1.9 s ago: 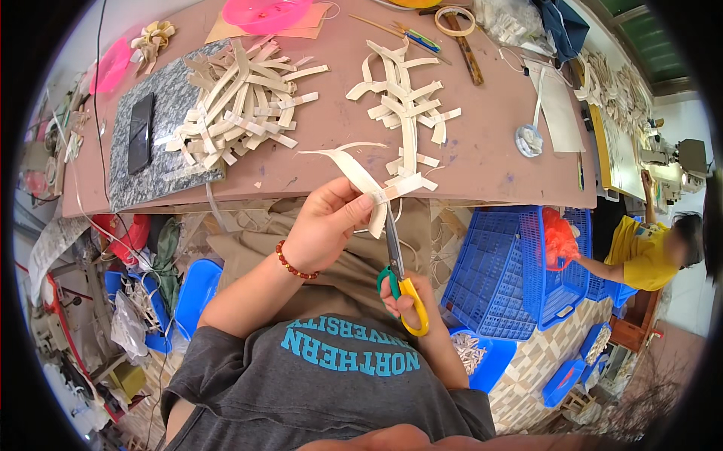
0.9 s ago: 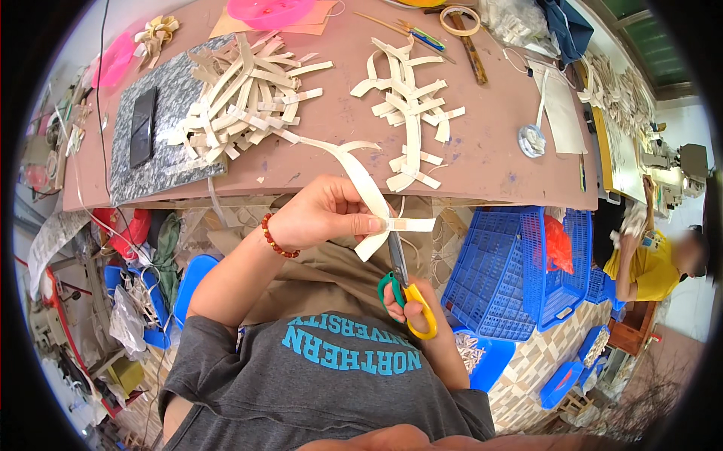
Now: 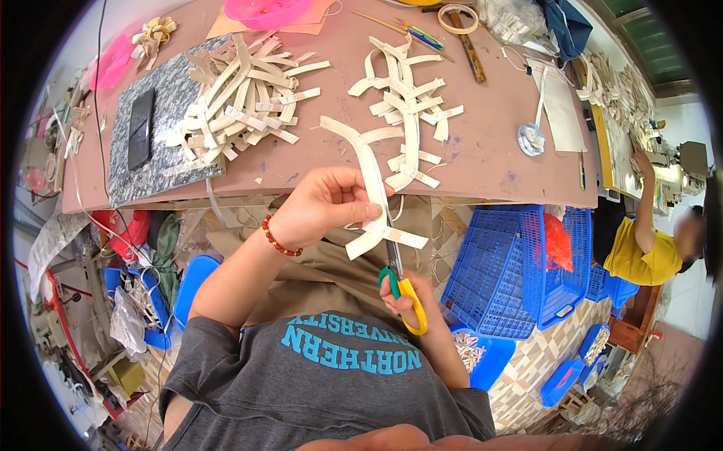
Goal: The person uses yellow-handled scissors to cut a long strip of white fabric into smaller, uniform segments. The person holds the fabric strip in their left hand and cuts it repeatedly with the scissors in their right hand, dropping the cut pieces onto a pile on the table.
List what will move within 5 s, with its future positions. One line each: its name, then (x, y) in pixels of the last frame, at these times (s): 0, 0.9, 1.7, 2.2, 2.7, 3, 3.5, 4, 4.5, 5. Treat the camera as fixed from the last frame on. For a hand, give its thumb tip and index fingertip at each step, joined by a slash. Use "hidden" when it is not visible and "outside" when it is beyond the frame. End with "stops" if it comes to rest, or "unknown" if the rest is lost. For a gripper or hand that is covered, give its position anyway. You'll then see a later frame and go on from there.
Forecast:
branched white fabric strap: (374, 184) (381, 197) (372, 196) (378, 212) (376, 215) (379, 216) (378, 224) (374, 229) (370, 234) (367, 235)
left hand: (376, 213)/(388, 193) (385, 228)/(397, 203) (367, 197)/(379, 176) (374, 211)/(381, 191) (373, 217)/(383, 197) (374, 216)/(384, 194) (369, 201)/(372, 189) (368, 211)/(381, 188) (358, 208)/(364, 201) (356, 210)/(365, 204)
right hand: (395, 300)/(385, 294) (409, 307)/(376, 286) (389, 301)/(380, 295) (392, 301)/(375, 290) (389, 297)/(376, 288) (395, 297)/(380, 294) (387, 298)/(377, 293) (390, 299)/(377, 294) (398, 305)/(372, 301) (383, 305)/(375, 300)

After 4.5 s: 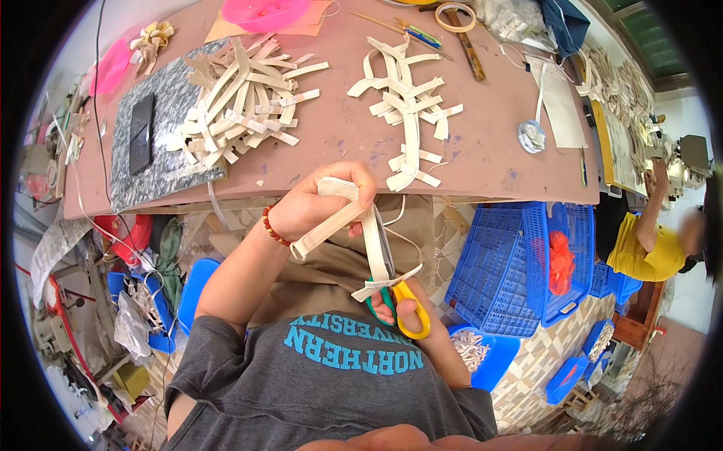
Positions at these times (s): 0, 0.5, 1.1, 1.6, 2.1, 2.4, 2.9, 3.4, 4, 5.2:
branched white fabric strap: (372, 235) (369, 236) (371, 232) (364, 231) (363, 237) (362, 238) (368, 233) (367, 248) (363, 251) (356, 260)
left hand: (360, 208)/(366, 201) (358, 211)/(367, 205) (373, 204)/(375, 192) (363, 215)/(356, 216) (357, 222)/(351, 231) (358, 230)/(350, 237) (369, 208)/(368, 170) (382, 222)/(367, 190) (376, 228)/(362, 192) (372, 239)/(360, 204)
right hand: (401, 304)/(375, 301) (386, 305)/(378, 300) (373, 302)/(386, 288) (376, 292)/(413, 280) (372, 298)/(410, 281) (373, 300)/(409, 283) (376, 294)/(403, 278) (414, 308)/(376, 283) (397, 305)/(385, 299) (387, 297)/(383, 290)

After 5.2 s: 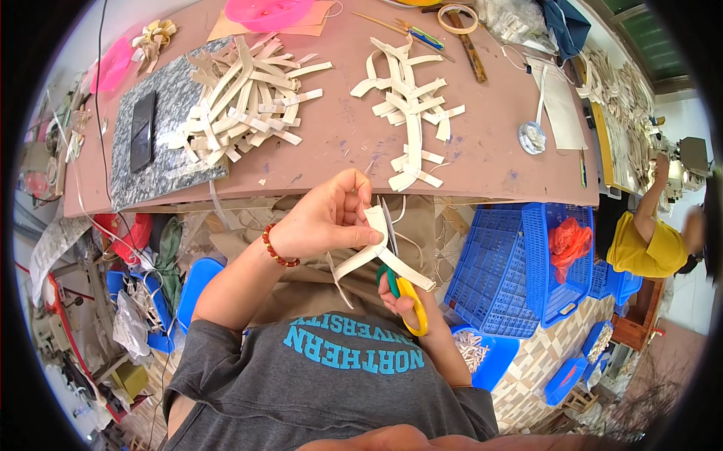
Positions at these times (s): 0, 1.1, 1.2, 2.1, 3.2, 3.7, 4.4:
yellow and green handled scissors: (399, 273) (440, 261) (438, 256) (414, 256) (398, 251) (401, 262) (402, 265)
branched white fabric strap: (359, 259) (270, 90) stops
branched white fabric strap: (415, 139) (421, 132) (422, 132) (352, 155) (365, 164) (349, 160) (340, 163)
left hand: (375, 238)/(364, 203) (416, 165)/(401, 153) (411, 159)/(402, 153) (377, 171)/(373, 152) (370, 182)/(368, 165) (376, 186)/(375, 163) (383, 195)/(382, 173)
right hand: (389, 296)/(384, 289) (434, 274)/(421, 275) (430, 271)/(420, 272) (415, 284)/(385, 271) (387, 271)/(383, 275) (386, 284)/(377, 279) (408, 291)/(380, 281)

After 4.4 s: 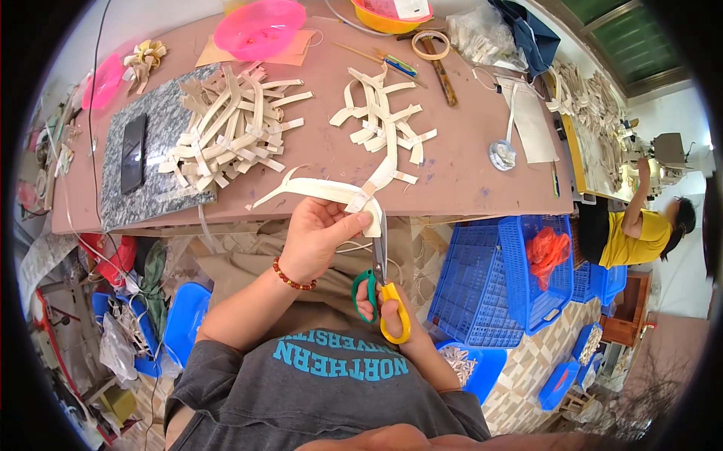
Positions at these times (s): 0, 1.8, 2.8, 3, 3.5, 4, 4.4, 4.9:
yellow and green handled scissors: (382, 281) (375, 293) (372, 294) (374, 295) (381, 299) stops
branched white fabric strap: (322, 189) (309, 201) (293, 214) (292, 217) (295, 226) (319, 214) (342, 205) (344, 202)
left hand: (361, 217)/(360, 197) (340, 237)/(341, 233) (336, 251)/(331, 249) (340, 251)/(335, 252) (341, 255)/(338, 263) (359, 243)/(360, 223) (362, 246)/(359, 214) (364, 246)/(357, 208)
right hand: (388, 304)/(362, 298) (375, 317)/(370, 319) (367, 321)/(365, 317) (362, 322)/(371, 311) (364, 327)/(378, 315) (370, 320)/(389, 309) (380, 318)/(377, 317) (370, 322)/(375, 310)

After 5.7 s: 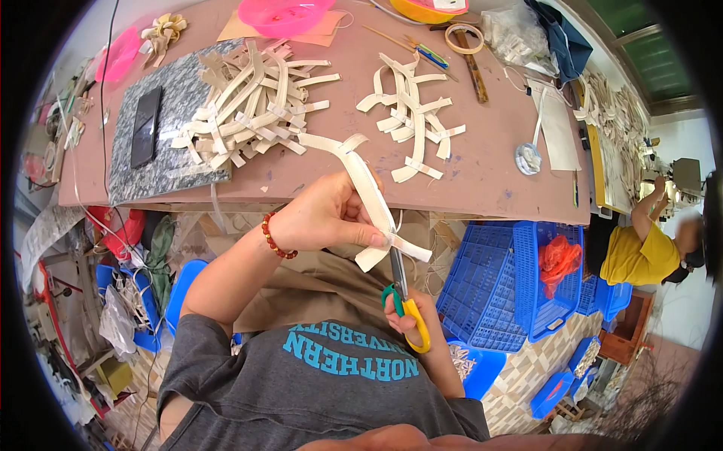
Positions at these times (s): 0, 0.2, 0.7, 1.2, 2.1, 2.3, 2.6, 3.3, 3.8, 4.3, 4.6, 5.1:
branched white fabric strap: (369, 193) (371, 194) (373, 201) (384, 204) (386, 207) (389, 215) (389, 218) (388, 225) (379, 228) (386, 232) (381, 223) (385, 237)
left hand: (380, 244)/(380, 204) (380, 246)/(381, 203) (376, 254)/(384, 212) (386, 239)/(396, 210) (384, 223)/(389, 202) (385, 229)/(391, 205) (386, 232)/(393, 208) (387, 240)/(394, 215) (374, 203)/(375, 189) (375, 217)/(375, 188) (366, 202)/(364, 171) (375, 221)/(377, 188)
right hand: (392, 316)/(389, 314) (392, 314)/(390, 314) (409, 325)/(383, 309) (391, 311)/(383, 304) (402, 316)/(386, 308) (407, 317)/(381, 307) (406, 320)/(382, 306) (401, 315)/(382, 304) (379, 314)/(381, 307) (378, 306)/(376, 298) (378, 314)/(374, 306) (388, 310)/(371, 292)

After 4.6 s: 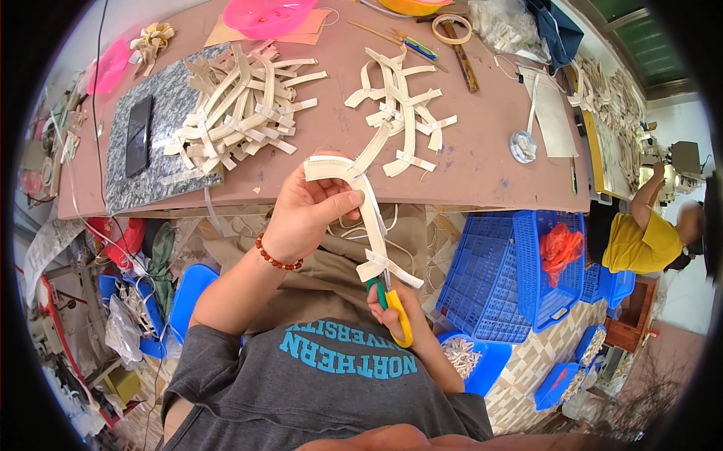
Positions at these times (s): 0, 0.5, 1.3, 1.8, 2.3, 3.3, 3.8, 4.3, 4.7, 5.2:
branched white fabric strap: (372, 218) (376, 231) (380, 240) (380, 239) (370, 244) (360, 258) (353, 262) (363, 259) (364, 249) (360, 256)
left hand: (355, 198)/(352, 167) (365, 216)/(365, 183) (374, 225)/(374, 195) (374, 225)/(374, 194) (369, 214)/(375, 201) (350, 240)/(344, 243) (350, 241)/(343, 252) (369, 225)/(375, 204) (370, 214)/(363, 183) (370, 229)/(361, 191)
right hand: (375, 310)/(371, 302) (384, 306)/(368, 289) (380, 308)/(384, 291) (380, 304)/(373, 290) (382, 306)/(372, 296) (365, 317)/(390, 294) (370, 322)/(401, 297) (376, 311)/(396, 292) (377, 309)/(384, 295) (392, 307)/(380, 304)

